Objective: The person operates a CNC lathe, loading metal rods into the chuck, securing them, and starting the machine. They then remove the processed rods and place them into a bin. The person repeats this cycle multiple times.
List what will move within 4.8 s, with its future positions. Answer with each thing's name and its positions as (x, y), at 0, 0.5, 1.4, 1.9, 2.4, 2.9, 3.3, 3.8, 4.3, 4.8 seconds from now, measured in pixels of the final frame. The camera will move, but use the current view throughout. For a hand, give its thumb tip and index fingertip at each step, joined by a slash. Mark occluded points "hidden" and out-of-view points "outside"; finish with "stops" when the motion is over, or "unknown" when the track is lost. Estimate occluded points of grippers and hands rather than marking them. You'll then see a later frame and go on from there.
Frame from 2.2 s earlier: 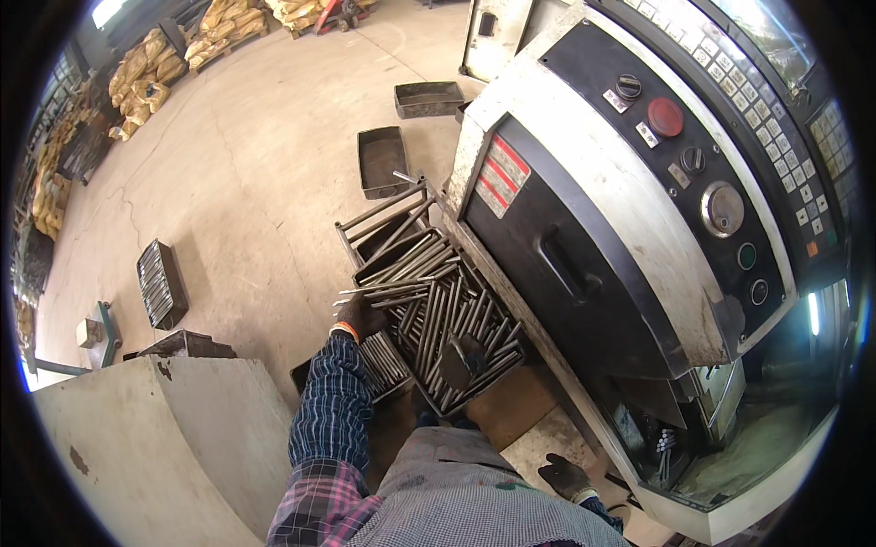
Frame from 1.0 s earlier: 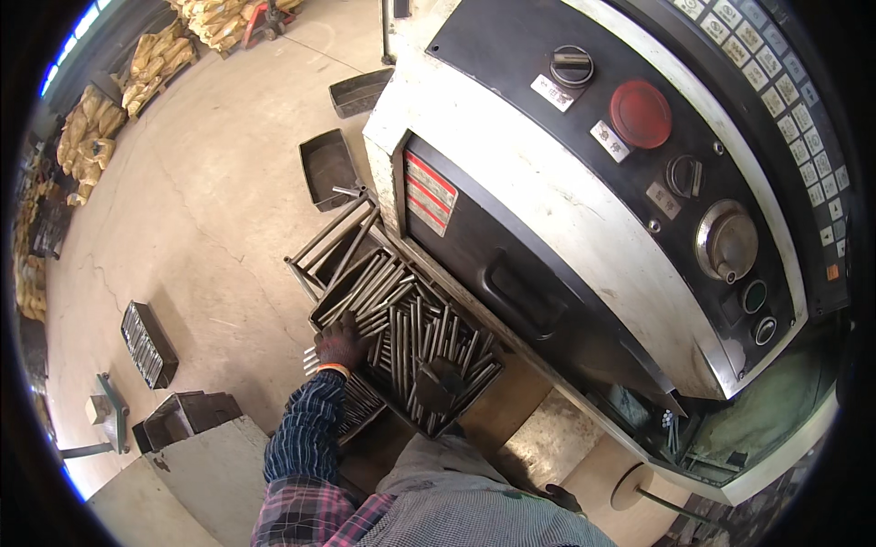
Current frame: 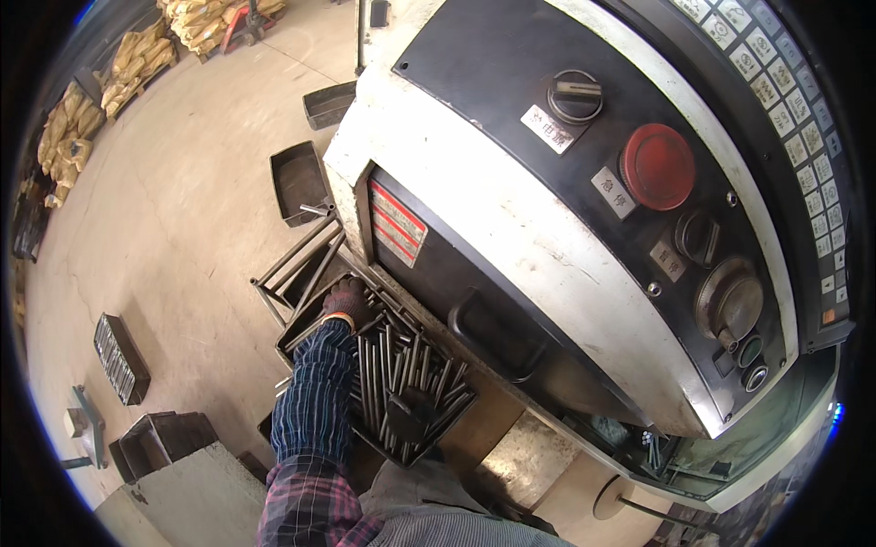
bundle of steel rods: (353, 294) (359, 298) (287, 427) outside (767, 510) (725, 484) (666, 460) (654, 442) (659, 437) (681, 450)
left hand: (380, 306)/(358, 280) (380, 307)/(364, 290) (336, 375)/(322, 362) (522, 526)/(532, 510) (718, 515)/(738, 506) (698, 507)/(713, 505) (702, 474)/(727, 455) (691, 460)/(718, 436) (694, 451)/(706, 429) (701, 458)/(712, 434)
right hand: (528, 498)/(533, 491) (534, 493)/(535, 488) (513, 474)/(523, 456) (518, 503)/(523, 468) (665, 492)/(646, 483) (662, 450)/(657, 444) (641, 442)/(638, 442) (641, 435)/(647, 431) (647, 433)/(654, 431) (639, 417)/(652, 415)

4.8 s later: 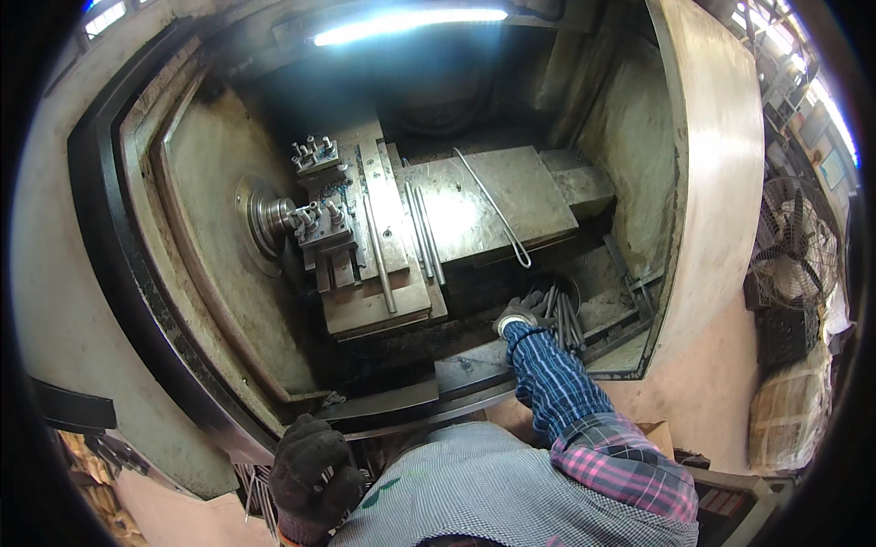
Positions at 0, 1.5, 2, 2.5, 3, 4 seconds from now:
left hand: (355, 473)/(334, 443) (551, 331)/(530, 326) (508, 322)/(502, 325) (507, 313)/(501, 317) (566, 285)/(559, 258) (336, 200)/(339, 193)
right hand: (498, 323)/(520, 298) (545, 322)/(555, 304) (536, 335)/(546, 312) (534, 339)/(540, 328) (513, 350)/(522, 337) (517, 384)/(516, 374)

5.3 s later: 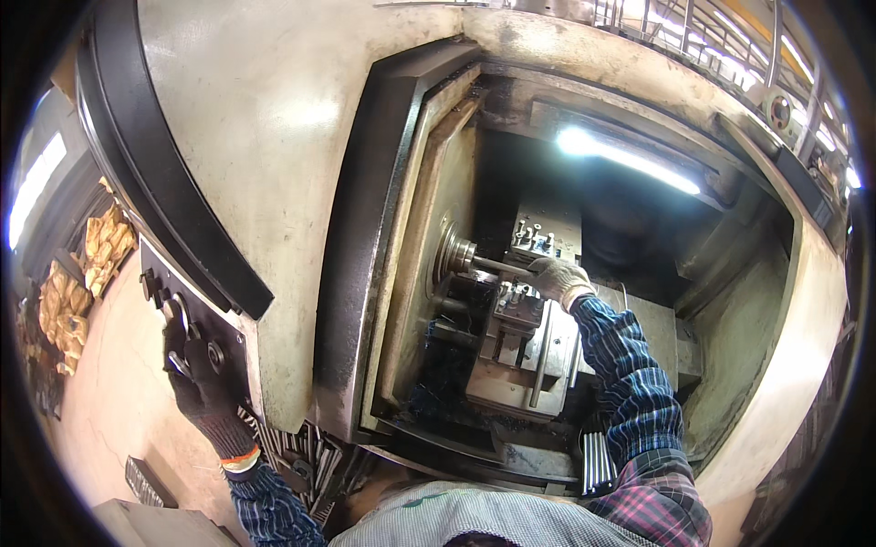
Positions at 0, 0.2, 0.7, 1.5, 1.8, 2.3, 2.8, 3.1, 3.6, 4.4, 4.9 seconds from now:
steel rod: (506, 269) (505, 269) (522, 271) (462, 250) (467, 274) (467, 274) hidden hidden hidden hidden hidden
steel rod with machined tip: (179, 364) (177, 373) (183, 383) (220, 375) (229, 394) (221, 482) outside hidden hidden hidden hidden
left hand: (186, 353)/(171, 330) (189, 349)/(173, 332) (196, 349)/(172, 333) (227, 353)/(202, 331) (266, 365)/(233, 328) (246, 465)/(231, 434) outside unknown
right hand: (526, 277)/(539, 277) (525, 275)/(529, 277) (557, 289)/(561, 285) (469, 260)/(483, 220) (520, 301)/(504, 230) (314, 508)/(240, 427) unknown

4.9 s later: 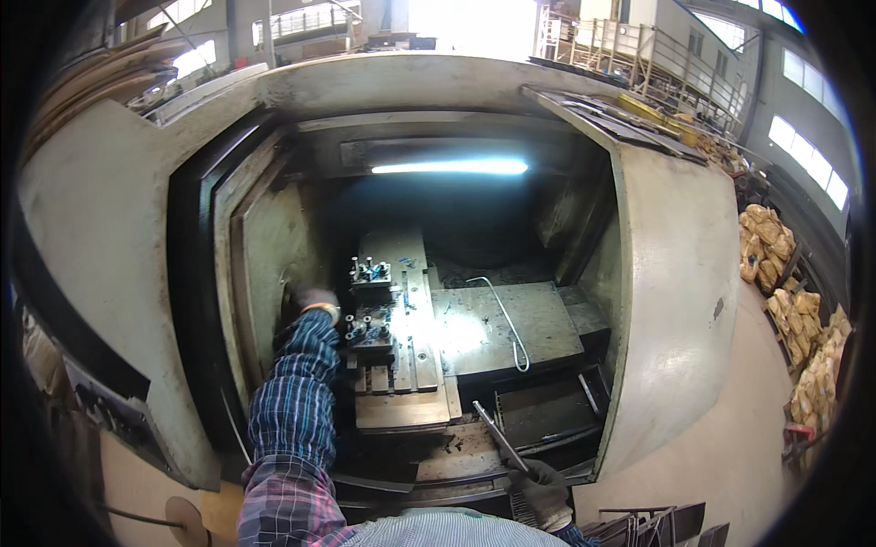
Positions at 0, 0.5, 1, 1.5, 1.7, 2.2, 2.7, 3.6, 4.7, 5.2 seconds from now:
steel rod with machined tip: (502, 442) (505, 457) (461, 414) (366, 306) (359, 305) (347, 311) (321, 311) (320, 312) (323, 315) hidden
steel rod with machined ends: (318, 304) (374, 294) (270, 341) (111, 502) (133, 460) (143, 485) (144, 484) (157, 484) (304, 471) (557, 514)
left hand: (341, 304)/(330, 294) (418, 298)/(414, 291) (314, 331)/(297, 285) (118, 470)/(110, 459) (129, 435)/(115, 423) (118, 447)/(111, 430) (120, 456)/(112, 439) (148, 453)/(134, 447) (323, 475)/(351, 467) (587, 527)/(597, 513)
right hand: (511, 473)/(512, 464) (512, 491)/(512, 485) (481, 448)/(478, 439) (394, 317)/(405, 310) (388, 310)/(399, 303) (365, 315)/(370, 311) (316, 322)/(335, 315) (314, 311)/(342, 293) (396, 418)/(405, 380) (521, 533)/(529, 511)

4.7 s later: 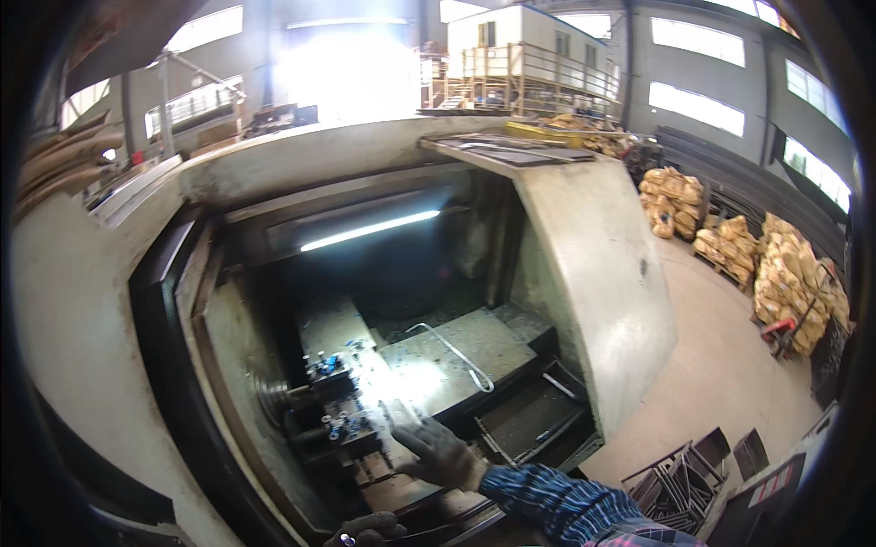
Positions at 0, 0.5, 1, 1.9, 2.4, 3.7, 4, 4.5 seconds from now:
steel rod with machined ends: (346, 539) (579, 483) (651, 520) (651, 485) (656, 493) hidden hidden hidden
pair of steel rods: hidden hidden hidden hidden hidden (694, 518) (692, 522) outside
steel rod: hidden hidden hidden hidden hidden (691, 519) (688, 522) (661, 546)
left hand: (368, 532)/(387, 518) (619, 478)/(621, 467) (611, 399)/(620, 374) (591, 400)/(601, 379) (593, 399)/(603, 378) (597, 397)/(607, 379) (607, 397)/(618, 381) (624, 399)/(631, 383)
right hand: (402, 465)/(397, 427) (564, 517)/(560, 497) (652, 511)/(638, 514) (666, 476)/(653, 479) (687, 523)/(691, 514) (683, 528)/(683, 530) (671, 536)/(672, 541) outside

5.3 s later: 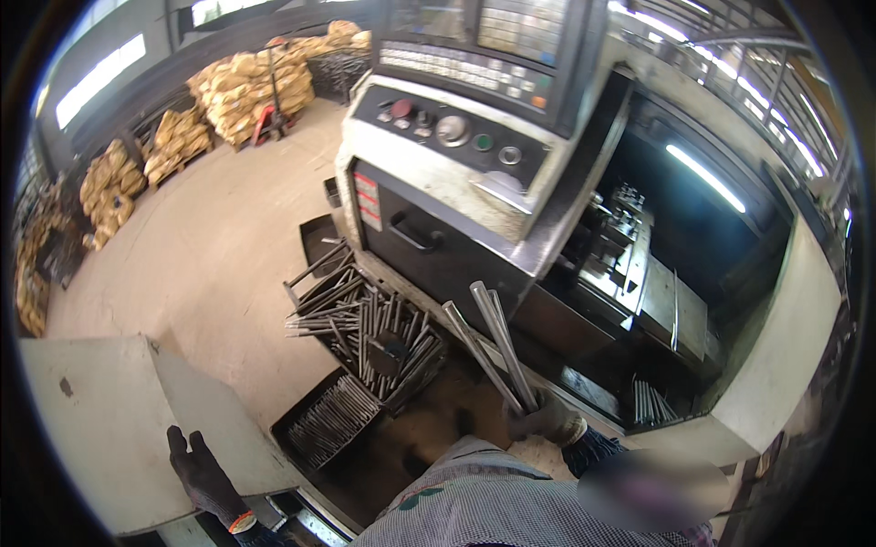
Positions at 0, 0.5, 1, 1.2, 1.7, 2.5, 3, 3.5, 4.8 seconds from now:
pair of steel rods: (504, 347) (606, 333) (659, 328) (665, 333) (677, 312) (645, 257) (635, 251) (633, 255) (642, 247)
steel rod: (482, 357) (575, 348) (637, 337) (649, 340) (652, 324) (640, 265) (641, 261) (654, 271) (679, 331)
left hand: (192, 438)/(172, 429) (413, 356)/(393, 329) (672, 313)/(658, 303) (681, 310)/(676, 308) (672, 294)/(668, 302) (639, 251)/(636, 245) (646, 259)/(647, 243) (661, 265)/(657, 253) (662, 355)/(687, 324)
right hand: (506, 424)/(506, 412) (590, 402)/(594, 382) (632, 386)/(641, 371) (637, 389)/(646, 379) (666, 368)/(645, 369) (630, 286)/(626, 290) (626, 266)/(630, 274) (623, 270)/(634, 265) (684, 321)/(670, 311)

